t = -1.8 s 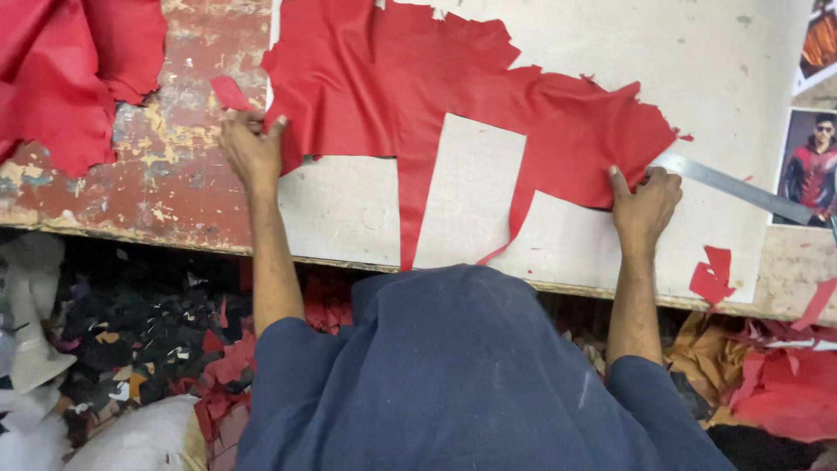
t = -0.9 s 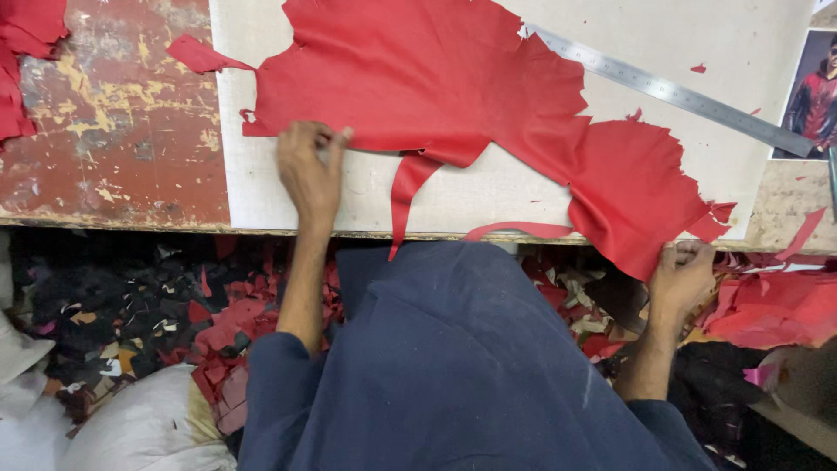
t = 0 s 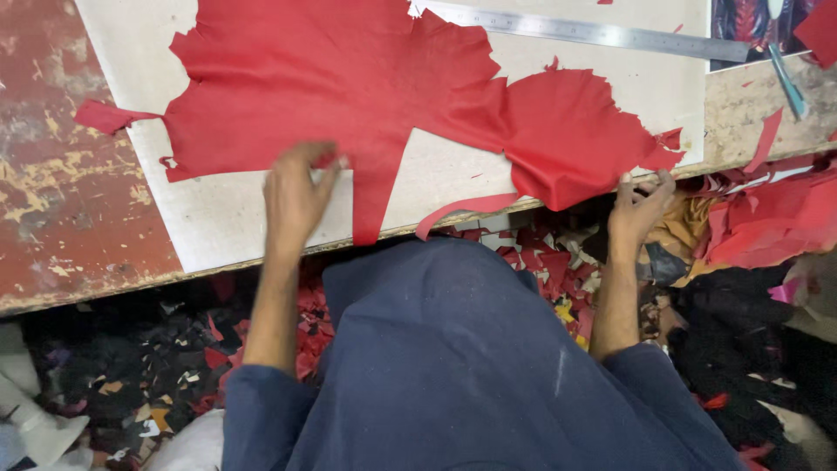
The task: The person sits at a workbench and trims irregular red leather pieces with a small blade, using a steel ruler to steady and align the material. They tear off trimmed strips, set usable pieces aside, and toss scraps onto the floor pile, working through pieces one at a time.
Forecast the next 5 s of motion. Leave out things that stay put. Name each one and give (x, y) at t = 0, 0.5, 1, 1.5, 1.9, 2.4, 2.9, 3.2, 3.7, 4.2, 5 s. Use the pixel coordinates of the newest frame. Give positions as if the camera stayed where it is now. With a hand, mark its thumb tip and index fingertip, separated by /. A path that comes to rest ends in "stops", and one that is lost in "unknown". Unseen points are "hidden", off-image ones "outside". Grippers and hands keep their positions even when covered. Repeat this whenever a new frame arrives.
large irregular red leather piece: (392, 92) (416, 92) (437, 111) (332, 239) (302, 108) (294, 106) (303, 107) (304, 118) (330, 106) (322, 106) (227, 127)
long rectangular red template strip: (821, 29) (821, 29) (821, 29) (821, 29) (821, 29) (821, 29) (821, 29) (821, 29) (821, 29) outside (649, 188)
left hand: (341, 162)/(327, 147) (343, 10)/outside (243, 114)/(243, 123) (63, 313)/(44, 306) unknown
right hand: (624, 170)/(665, 160) (656, 170)/(668, 159) (591, 136)/(612, 110) (579, 183)/(560, 163) (522, 128)/(531, 95) (558, 139)/(562, 130) (540, 151)/(543, 121) (619, 153)/(617, 140) (774, 101)/(788, 66) (784, 62)/(802, 19) (720, 181)/(704, 165)

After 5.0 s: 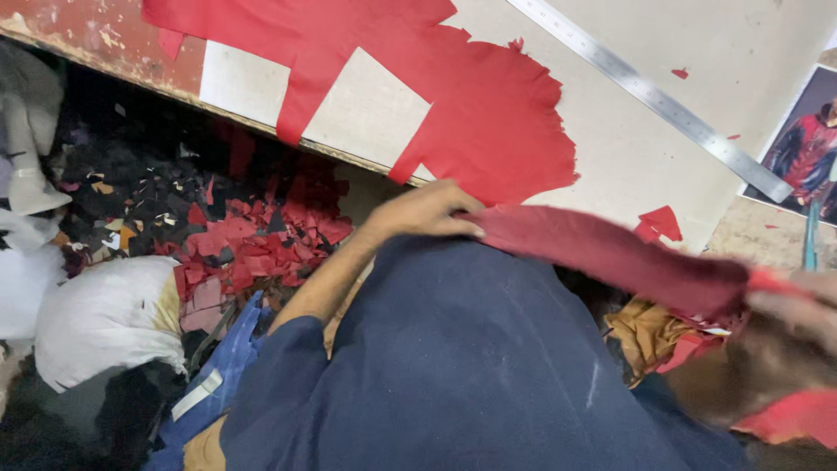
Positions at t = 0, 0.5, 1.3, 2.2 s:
long rectangular red template strip: (615, 255) (462, 91) (463, 92) (465, 101)
left hand: (477, 235)/(459, 221) (396, 9)/(387, 8) (392, 13)/(385, 11) (384, 16)/(379, 15)
right hand: (676, 281)/(670, 258) (540, 172)/(549, 156) (543, 177)/(558, 155) (534, 225)/(534, 184)

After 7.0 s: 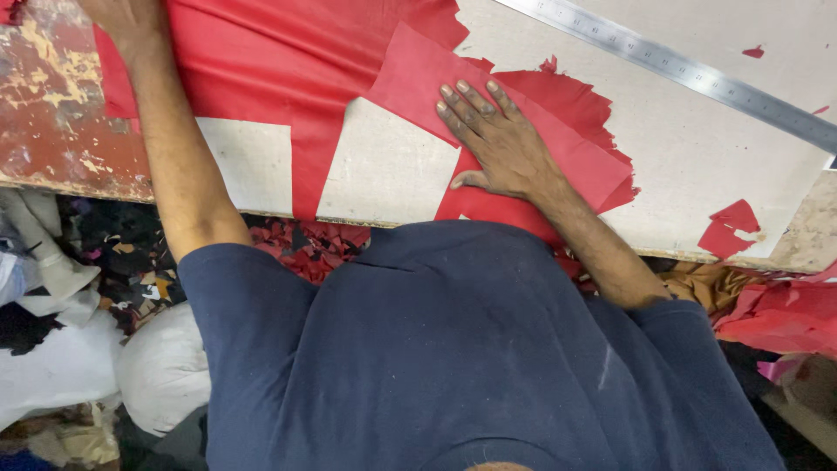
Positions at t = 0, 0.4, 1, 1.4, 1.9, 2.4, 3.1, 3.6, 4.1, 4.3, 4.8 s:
long rectangular red template strip: (497, 120) (497, 120) (503, 126) (506, 122) (508, 121) (486, 110) (492, 117) (483, 100) stops
right hand: (447, 192)/(442, 103) (448, 191)/(442, 103) (480, 194)/(485, 121) (479, 191)/(484, 118) (489, 180)/(488, 111) (501, 197)/(531, 136) (556, 217)/(592, 169) (573, 202)/(590, 163) outside outside outside

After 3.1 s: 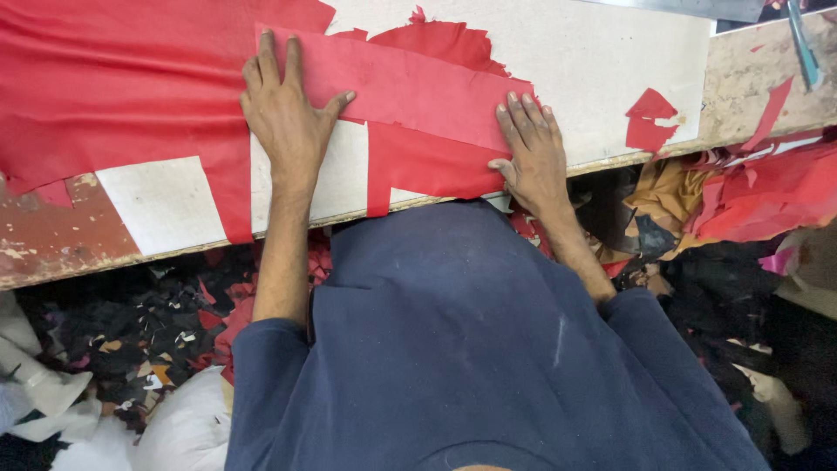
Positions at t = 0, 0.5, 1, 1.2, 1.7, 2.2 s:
long rectangular red template strip: (392, 89) (379, 76) stops
small teal-handled blade: (802, 46) (802, 46) (802, 46) (835, 35) outside (547, 120)
left hand: (349, 101)/(287, 41) (449, 102)/(463, 73) (486, 122)/(499, 77) (484, 120)/(501, 79) (482, 121)/(504, 78) (499, 108)/(523, 76)
right hand: (483, 162)/(501, 106) (498, 145)/(497, 100) (786, 37)/outside (821, 32)/(820, 15) (833, 43)/outside (528, 111)/(539, 112)

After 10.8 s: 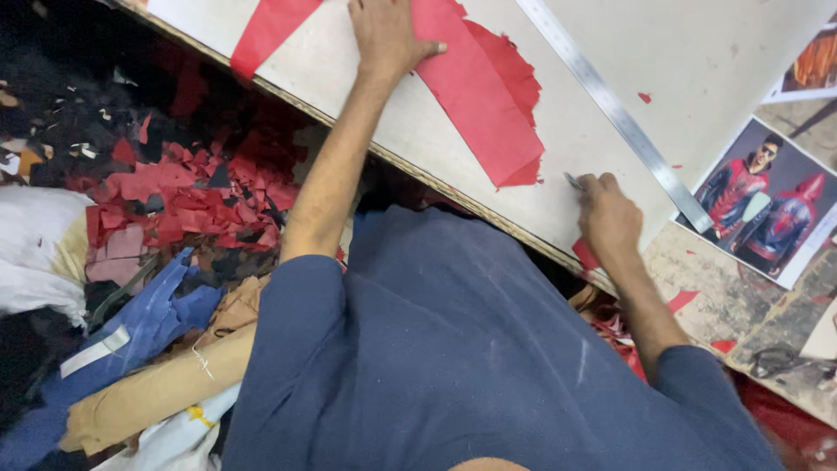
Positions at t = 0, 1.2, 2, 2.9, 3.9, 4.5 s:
long rectangular red template strip: (473, 92) (473, 92) (447, 72) (499, 234) outside outside
small teal-handled blade: (578, 183) outside (503, 129) (505, 327) outside outside
right hand: (589, 191)/(583, 174) outside (498, 148)/(517, 113) (487, 313)/(483, 319) outside outside

